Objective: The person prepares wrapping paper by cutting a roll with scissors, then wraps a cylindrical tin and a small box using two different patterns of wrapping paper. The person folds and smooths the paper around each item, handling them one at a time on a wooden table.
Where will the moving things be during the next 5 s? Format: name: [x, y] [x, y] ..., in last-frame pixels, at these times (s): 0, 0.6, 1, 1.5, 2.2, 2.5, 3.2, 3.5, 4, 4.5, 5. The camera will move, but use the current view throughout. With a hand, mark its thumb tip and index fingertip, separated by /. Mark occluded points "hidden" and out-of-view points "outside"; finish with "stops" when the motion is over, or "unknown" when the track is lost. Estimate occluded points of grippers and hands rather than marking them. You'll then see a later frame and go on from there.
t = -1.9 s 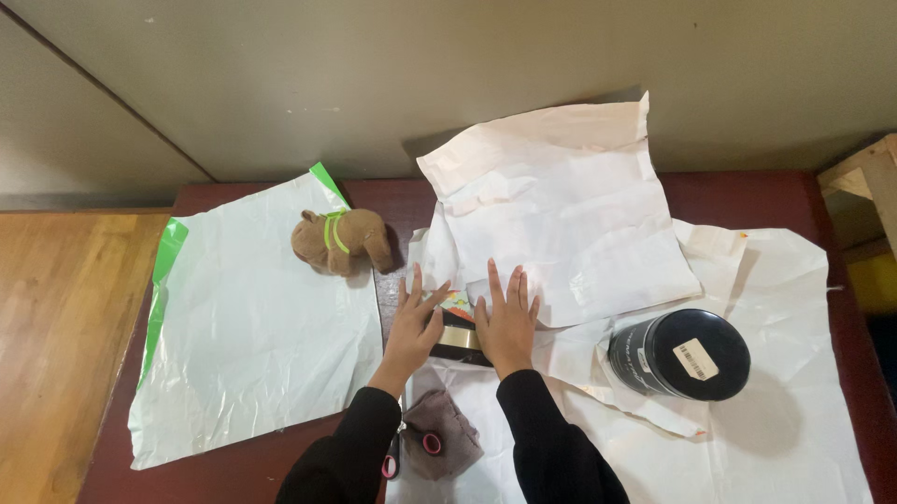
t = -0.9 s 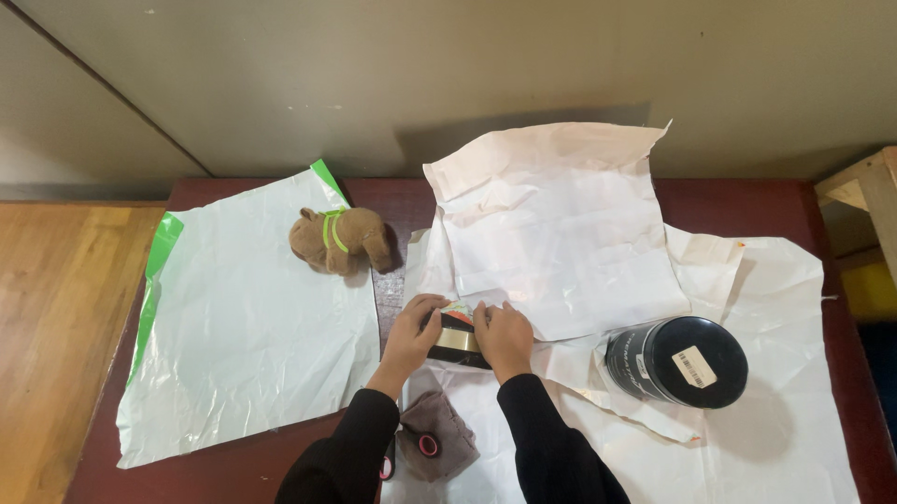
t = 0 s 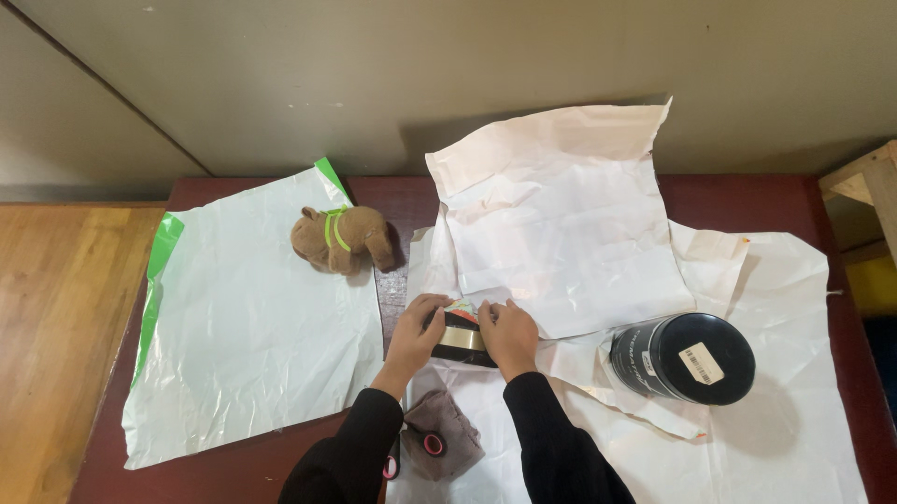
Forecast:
black tape dispenser: [464, 340] [467, 342] [473, 355] [376, 344] [263, 306] [273, 313] hidden hidden hidden hidden hidden
white-backed flag-print wrapping sheet: [558, 224] [558, 224] [558, 224] [586, 249] [476, 250] [382, 300] [360, 306] [381, 301] [450, 343] stops
white-backed lion-print wrapping sheet: [589, 358] [589, 358] [589, 358] [589, 358] [589, 358] [589, 358] [589, 358] [589, 358] [589, 358] [600, 353] [654, 280]
black cylindrical tin: [684, 358] [684, 358] [684, 358] [684, 358] [684, 358] [684, 358] [684, 358] [684, 358] [684, 358] [828, 359] [784, 353]
left hand: [441, 310]/[449, 303] [450, 367]/[422, 310] [462, 384]/[436, 335] [372, 376]/[328, 337] [273, 327]/[227, 302] [281, 354]/[241, 324] [260, 339]/[262, 321] [287, 328]/[247, 290] [490, 400]/[526, 363] [506, 388]/[535, 366] [470, 283]/[475, 259]
right hand: [484, 303]/[487, 313] [531, 317]/[514, 316] [541, 330]/[531, 316] [549, 374]/[551, 330] [495, 354]/[486, 331] [398, 387]/[383, 360] [490, 408]/[502, 371] [595, 405]/[627, 374] [622, 404]/[746, 372] [759, 341]/[895, 364] [722, 342]/[843, 344]

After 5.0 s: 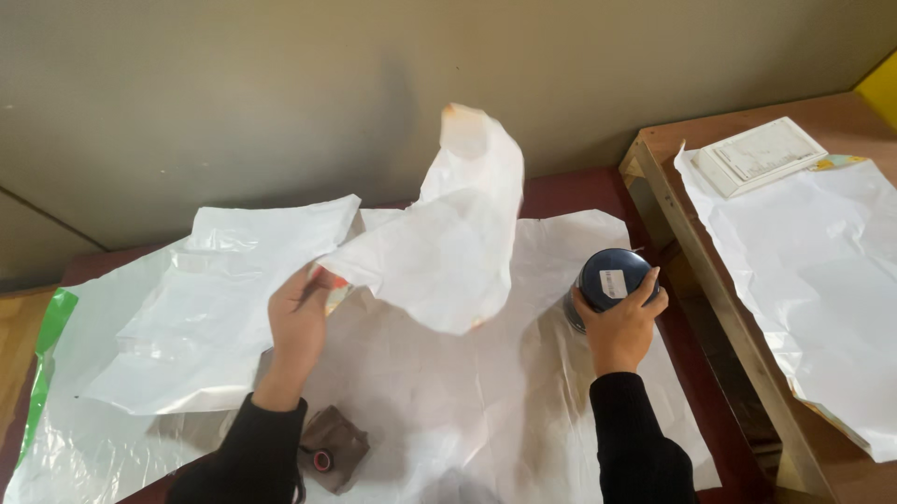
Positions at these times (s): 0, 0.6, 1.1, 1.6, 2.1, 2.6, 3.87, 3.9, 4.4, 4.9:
white-backed lion-print wrapping sheet: [442, 238] [413, 145] [448, 220] [431, 182] [482, 223] [476, 293] stops
black cylindrical tin: [610, 287] [505, 286] [430, 293] [431, 285] [467, 303] [600, 336] [588, 342] stops
left hand: [327, 281]/[331, 262] [313, 221]/[316, 208] [347, 253]/[353, 238] [322, 207]/[322, 193] [350, 254]/[359, 237] [438, 405]/[450, 361] [602, 432]/[644, 429] [626, 432]/[676, 430] outside outside
right hand: [573, 293]/[660, 270] [473, 306]/[536, 260] [405, 321]/[429, 265] [407, 320]/[430, 260] [451, 324]/[494, 279] [556, 347]/[610, 307] [668, 446]/[746, 419] [679, 451]/[760, 425] outside outside

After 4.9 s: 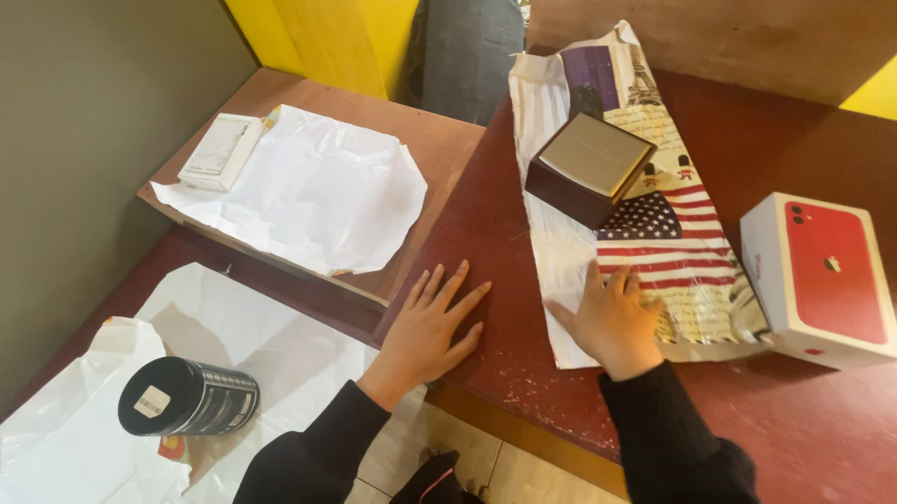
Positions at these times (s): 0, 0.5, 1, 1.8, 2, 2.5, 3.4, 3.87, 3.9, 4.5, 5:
maroon box with silver lid: [590, 169] [590, 169] [605, 161] [563, 171] [496, 175] [405, 202] [358, 209] [355, 199] stops
folded flag and soldier print wrapping paper: [624, 217] [624, 217] [624, 217] [595, 215] [524, 229] [496, 212] [509, 206] [497, 196] stops
left hand: [479, 326]/[487, 283] [479, 334]/[483, 291] [383, 268]/[384, 219] [351, 293]/[363, 262] [377, 284]/[361, 268] [362, 234]/[360, 216] [348, 216]/[338, 229] [302, 294]/[272, 279] [298, 303]/[268, 286] [264, 322]/[231, 298] [160, 356]/[143, 357]
right hand: [554, 306]/[601, 268] [481, 210]/[479, 199] [526, 188]/[535, 152] [561, 202]/[579, 113] [494, 214]/[518, 109] [419, 252]/[410, 152] [464, 256]/[488, 206] [451, 253]/[466, 202] [447, 255]/[459, 202] [334, 314]/[339, 262] [281, 336]/[278, 294]

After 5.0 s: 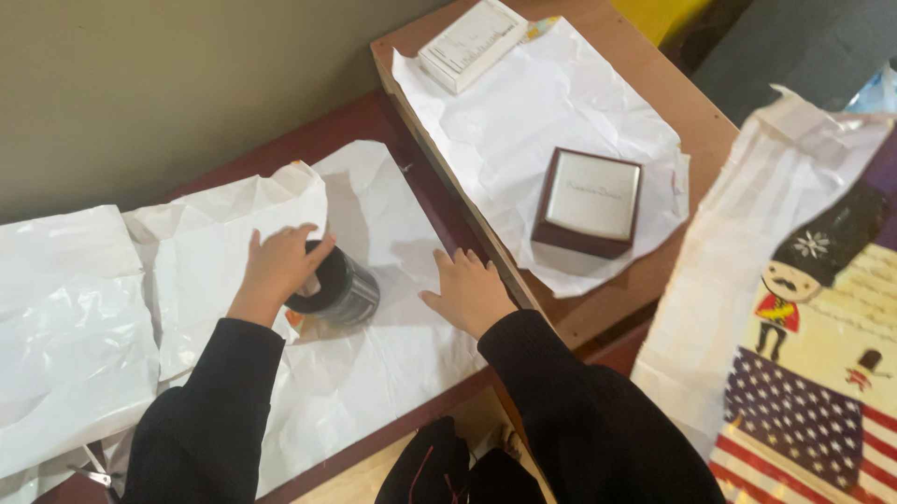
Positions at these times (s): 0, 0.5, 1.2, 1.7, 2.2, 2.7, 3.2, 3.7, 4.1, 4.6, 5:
plastic-sleeved wrapping paper roll: hidden hidden [322, 169] [247, 170] [144, 100] [145, 173] [167, 277] [133, 371] [212, 401] [165, 376] [113, 375]
black and pink scissors: [101, 476] [101, 476] [101, 476] [101, 476] [101, 476] [101, 476] [101, 476] [101, 476] [101, 476] [160, 480] [190, 475]
left hand: [324, 241]/[311, 228] [237, 229]/[242, 205] [260, 251]/[244, 225] [261, 244]/[240, 217] [197, 182]/[215, 168] [74, 155]/[102, 189] [85, 253]/[107, 296] [25, 316]/[49, 357] [210, 381]/[234, 359] [188, 461]/[141, 498] [206, 472]/[187, 482]
right hand: [424, 295]/[442, 251] [419, 223]/[410, 204] [389, 204]/[393, 177] [396, 188]/[379, 161] [366, 136]/[344, 120] [388, 203]/[382, 163] [358, 289]/[375, 276] [318, 369]/[342, 357] [286, 400]/[314, 371] [290, 370]/[280, 349] [259, 404]/[247, 383]

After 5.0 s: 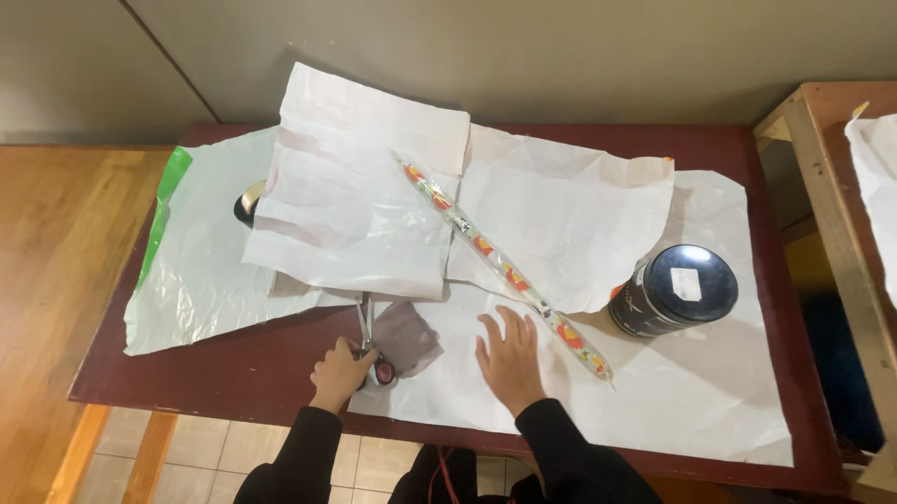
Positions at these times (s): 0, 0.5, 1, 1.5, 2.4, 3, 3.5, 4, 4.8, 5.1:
black and pink scissors: [369, 349] [361, 351] [344, 360] [337, 349] [421, 286] [500, 303] [535, 323] [543, 337] stops
left hand: [379, 355]/[355, 350] [373, 355]/[356, 351] [357, 360]/[327, 326] [350, 365]/[329, 331] [427, 292]/[416, 257] [495, 298]/[500, 262] [482, 294]/[473, 291] [485, 292]/[477, 304] [478, 294]/[475, 297] [481, 302]/[476, 304]
right hand: [479, 339]/[483, 317] [489, 368]/[488, 352] [490, 372]/[488, 358] [489, 372]/[489, 358] [466, 340]/[463, 338] [488, 335]/[509, 335] [538, 352]/[554, 340] [542, 371]/[570, 347] [548, 371]/[567, 348] [554, 361]/[564, 341]

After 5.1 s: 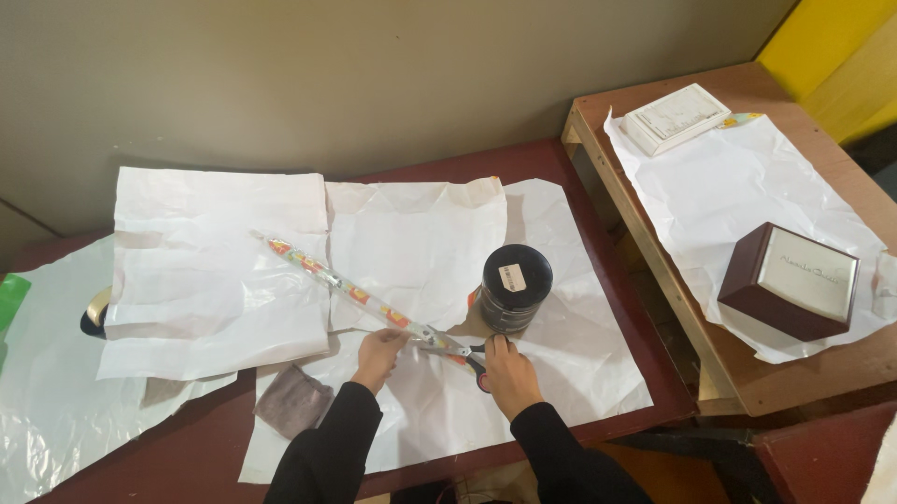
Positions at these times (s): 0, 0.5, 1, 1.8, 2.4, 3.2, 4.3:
plastic-sleeved wrapping paper roll: [381, 309] [373, 313] [372, 320] [385, 311] [417, 296] [408, 297] [361, 284]
black and pink scissors: [465, 353] [446, 350] [433, 357] [430, 349] [429, 346] [429, 334] [414, 314]
left hand: [408, 335]/[406, 338] [408, 339]/[400, 344] [403, 345]/[399, 344] [408, 344]/[403, 341] [416, 339]/[412, 336] [392, 337]/[386, 339] [361, 322]/[365, 325]
right hand: [488, 371]/[491, 348] [473, 363]/[471, 349] [459, 366]/[464, 351] [447, 367]/[458, 352] [439, 367]/[453, 348] [443, 365]/[453, 332] [410, 330]/[428, 321]

